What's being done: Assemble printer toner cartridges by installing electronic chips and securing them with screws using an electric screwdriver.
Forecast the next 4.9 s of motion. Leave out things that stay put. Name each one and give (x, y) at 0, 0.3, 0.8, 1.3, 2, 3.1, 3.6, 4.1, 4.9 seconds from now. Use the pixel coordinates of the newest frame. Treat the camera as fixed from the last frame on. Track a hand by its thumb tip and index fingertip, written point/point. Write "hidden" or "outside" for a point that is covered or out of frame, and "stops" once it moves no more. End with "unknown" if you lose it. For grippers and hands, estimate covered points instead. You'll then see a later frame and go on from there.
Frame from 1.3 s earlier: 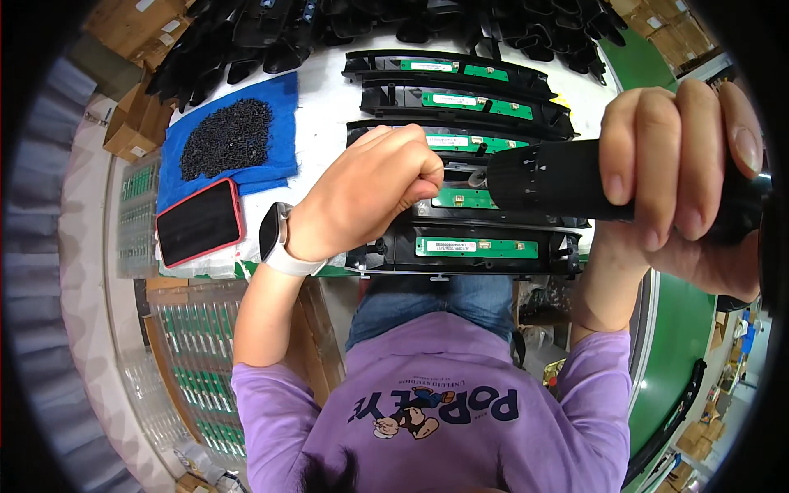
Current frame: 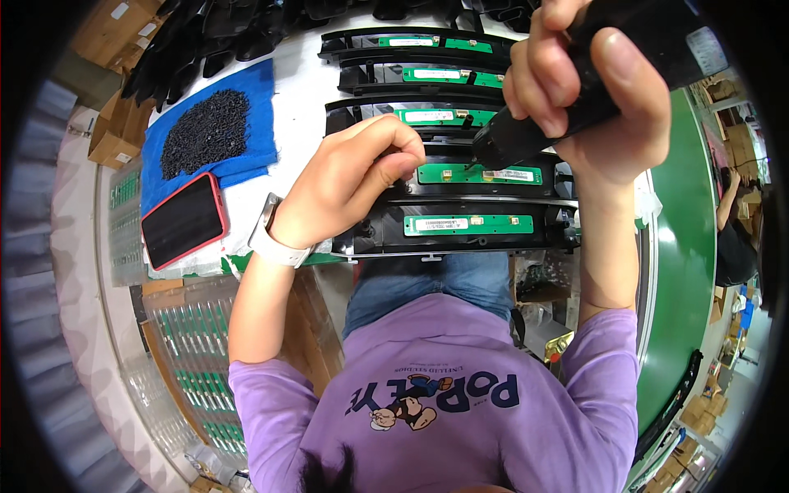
black electric screwdriver: (598, 81) (599, 78) (591, 61) (571, 58) (553, 55) (535, 45) (542, 47) (533, 55) (548, 55)
left hand: (410, 161)/(410, 158) (414, 155)/(412, 160) (389, 112)/(394, 131) (376, 97)/(388, 118) (382, 125)/(390, 128) (340, 95)/(364, 90) (369, 104)/(385, 111) (364, 109)/(376, 115) (389, 129)/(390, 122)
right hand: (611, 33)/(549, 8) (555, 47)/(530, 22) (593, 46)/(548, 21) unknown

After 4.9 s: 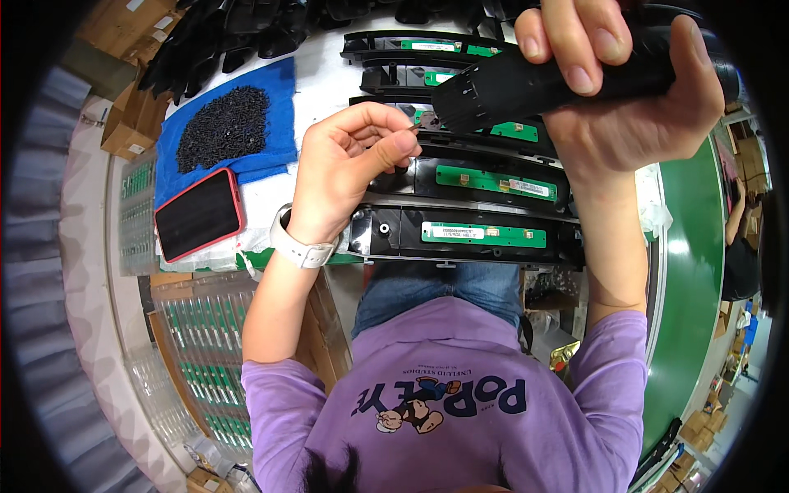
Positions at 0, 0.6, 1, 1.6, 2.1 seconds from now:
black electric screwdriver: (573, 74) (606, 107) (682, 171) (703, 212) (715, 246)
left hand: (410, 135)/(411, 128) (438, 186)/(426, 121) (447, 183)/(457, 160) (452, 181)/(447, 169) (455, 178)/(451, 172)

